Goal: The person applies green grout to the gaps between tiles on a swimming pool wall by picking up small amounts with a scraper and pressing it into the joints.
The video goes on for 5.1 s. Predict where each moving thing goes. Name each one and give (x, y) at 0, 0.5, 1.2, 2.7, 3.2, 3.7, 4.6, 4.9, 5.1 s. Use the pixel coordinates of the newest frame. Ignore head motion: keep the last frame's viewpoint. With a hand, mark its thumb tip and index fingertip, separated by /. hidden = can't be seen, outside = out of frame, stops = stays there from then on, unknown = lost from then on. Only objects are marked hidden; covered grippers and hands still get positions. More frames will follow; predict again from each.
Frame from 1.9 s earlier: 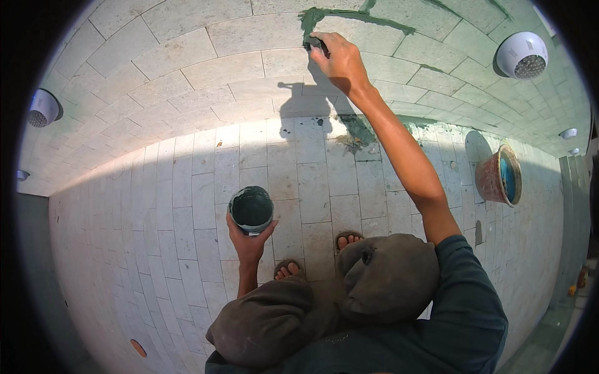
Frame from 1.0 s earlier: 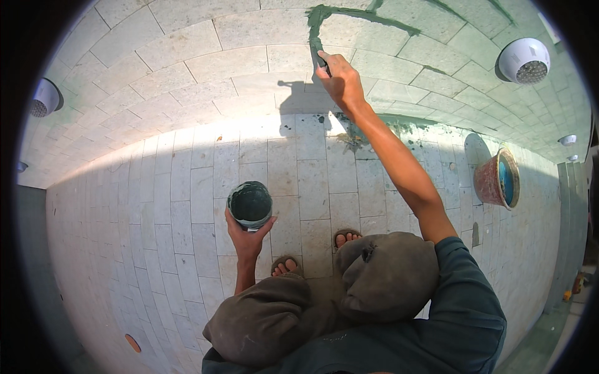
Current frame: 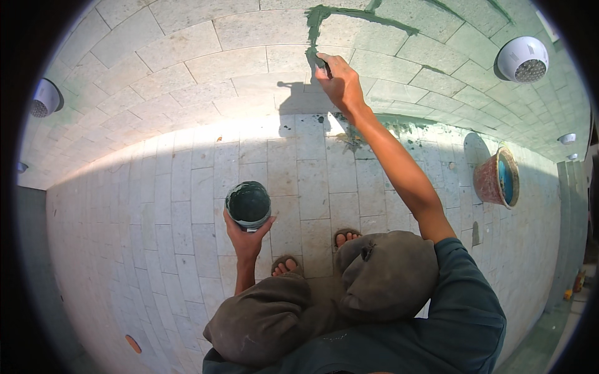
small cup of green grout: (248, 206) (249, 204) (249, 204) (250, 205) (250, 204) (251, 203) (374, 185) (398, 173) (403, 180)
small grout scraper: (320, 62) (330, 32) (315, 65) (327, 51) (317, 64) (315, 64) (407, 175) (499, 163) hidden
left hand: (273, 217)/(240, 200) (273, 217)/(241, 200) (274, 215)/(241, 199) (274, 216)/(242, 200) (274, 215)/(242, 198) (275, 217)/(242, 197) (375, 213)/(373, 162) (400, 201)/(396, 158) (404, 202)/(401, 169)
right hand: (318, 69)/(320, 54) (328, 37)/(334, 25) (315, 74)/(315, 60) (323, 58)/(330, 47) (315, 80)/(314, 63) (312, 75)/(313, 59) (396, 186)/(394, 157) (493, 158)/(495, 147) (512, 170)/(515, 169)

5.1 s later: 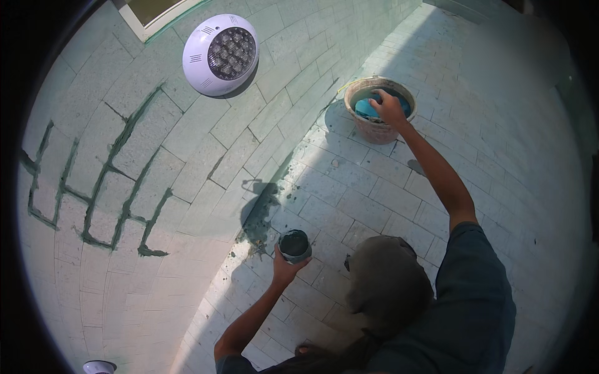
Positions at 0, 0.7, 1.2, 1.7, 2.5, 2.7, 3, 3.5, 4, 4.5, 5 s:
small cup of green grout: (295, 246) (325, 241) (283, 286) (271, 326) (246, 314) (249, 316) (252, 317) (253, 317) (262, 314) (257, 316) (249, 319)
small grout scraper: hidden hidden hidden hidden (228, 275) (236, 304) (240, 308) (246, 315) (267, 311) (253, 306) (237, 301)
left hand: (311, 258)/(288, 239) (339, 259)/(312, 232) (299, 304)/(272, 276) (288, 335)/(259, 318) (264, 317)/(229, 315) (266, 317)/(228, 317) (270, 317)/(234, 312) (271, 319)/(236, 315) (278, 319)/(244, 312) (272, 317)/(242, 318) (264, 319)/(236, 321)
right hand: (368, 101)/(372, 93) (373, 102)/(369, 109) (371, 196)/(358, 179) (309, 271)/(295, 259) (234, 285)/(225, 280) (240, 310)/(232, 309) (254, 317)/(245, 315) (250, 314)/(240, 312) (269, 310)/(266, 308) (256, 305)/(253, 304) (240, 295)/(237, 298)

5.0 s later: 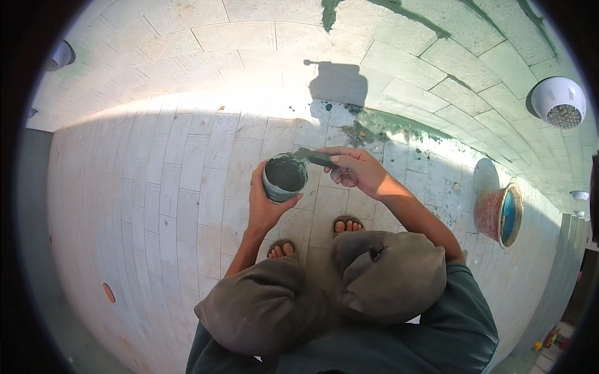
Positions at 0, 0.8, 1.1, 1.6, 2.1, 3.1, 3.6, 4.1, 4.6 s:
small cup of green grout: (285, 177) (208, 179) (202, 189) (210, 189) (217, 186) stops
small grout scraper: (317, 158) (407, 84) (406, 65) (405, 68) (388, 60) (359, 55) (404, 66) (366, 56) (355, 52)
left hand: (298, 196)/(268, 162) (237, 198)/(193, 164) (230, 207)/(184, 172) (235, 208)/(194, 173) (242, 208)/(203, 170) stops
right hand: (334, 161)/(318, 153) (408, 90)/(410, 88) (396, 67)/(405, 69) (393, 71)/(405, 73) (377, 61)/(390, 62) (354, 60)/(365, 56) (395, 66)/(402, 69) (358, 60)/(373, 58) (349, 57)/(362, 54)

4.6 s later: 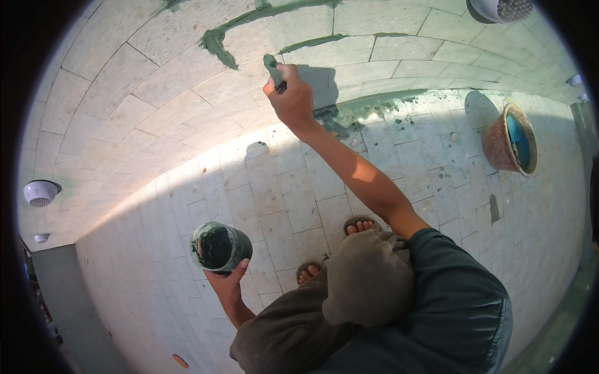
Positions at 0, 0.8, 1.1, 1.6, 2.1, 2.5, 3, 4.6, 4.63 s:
small grout scraper: (274, 72) (278, 70) (306, 59) (324, 56) (272, 69) (342, 52) (312, 62) (308, 58) (297, 62)
right hand: (271, 80)/(282, 69) (273, 77)/(284, 68) (301, 64)/(314, 59) (316, 64)/(326, 60) (271, 78)/(281, 70) (335, 59)/(346, 57) (311, 69)/(320, 62) (298, 65)/(310, 58) (290, 68)/(302, 59)

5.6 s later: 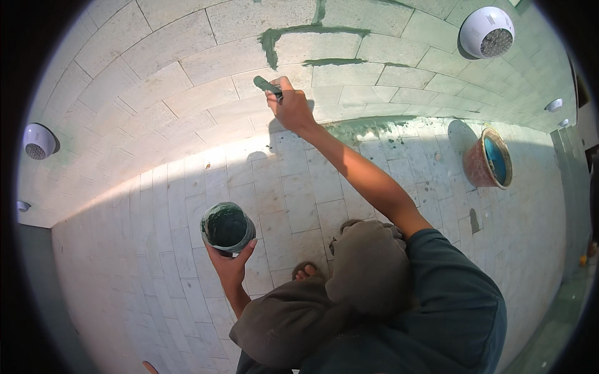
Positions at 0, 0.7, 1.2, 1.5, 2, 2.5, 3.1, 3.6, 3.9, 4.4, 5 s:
small cup of green grout: (227, 228) (237, 224) (238, 215) (244, 213) (267, 190) (256, 205) (229, 233) (221, 235) stops
small grout scraper: (269, 88) (256, 173) (245, 213) (258, 204) (282, 180) (272, 198) (324, 89) (284, 79) (308, 78) (292, 79) (326, 78)
left hand: (253, 240)/(216, 220) (256, 241)/(218, 210) (254, 224)/(215, 203) (255, 227)/(226, 199) (271, 206)/(257, 172) (267, 220)/(239, 192) (249, 241)/(214, 227) (243, 242)/(207, 230) (244, 242)/(208, 230) stops
right hand: (269, 94)/(274, 85) (269, 178)/(258, 163) (260, 215)/(248, 206) (260, 214)/(259, 206) (284, 187)/(282, 178) (278, 194)/(276, 195) (319, 96)/(325, 95) (277, 91)/(290, 83) (304, 86)/(313, 85) (286, 89)/(298, 85) (319, 84)/(330, 84)

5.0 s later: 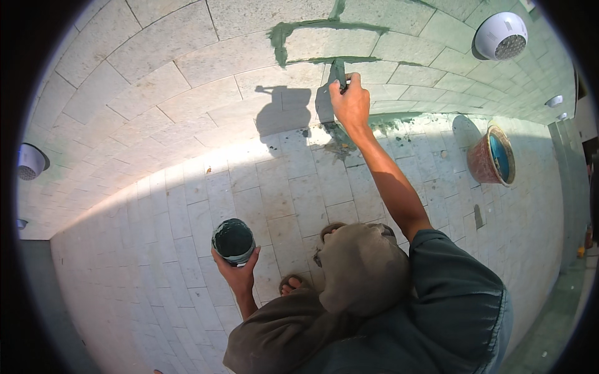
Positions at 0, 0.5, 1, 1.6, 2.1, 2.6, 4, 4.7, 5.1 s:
small cup of green grout: (233, 242) (232, 244) (233, 244) (232, 245) (229, 248) (230, 247) (251, 247) (253, 245) (243, 251)
small grout scraper: (340, 75) (279, 79) (310, 76) (312, 74) (305, 79) (292, 77) (254, 241) (263, 245) (278, 142)
left hand: (258, 249)/(221, 238) (257, 252)/(219, 241) (257, 251)/(220, 238) (256, 251)/(219, 239) (254, 253)/(217, 241) (255, 253)/(219, 242) (266, 254)/(228, 239) stops
right hand: (332, 82)/(343, 81) (276, 88)/(285, 86) (319, 74)/(313, 83) (303, 79)/(314, 75) (299, 86)/(309, 84) (287, 84)/(295, 82) (266, 243)/(260, 234) (270, 240)/(266, 238) (288, 151)/(279, 147)

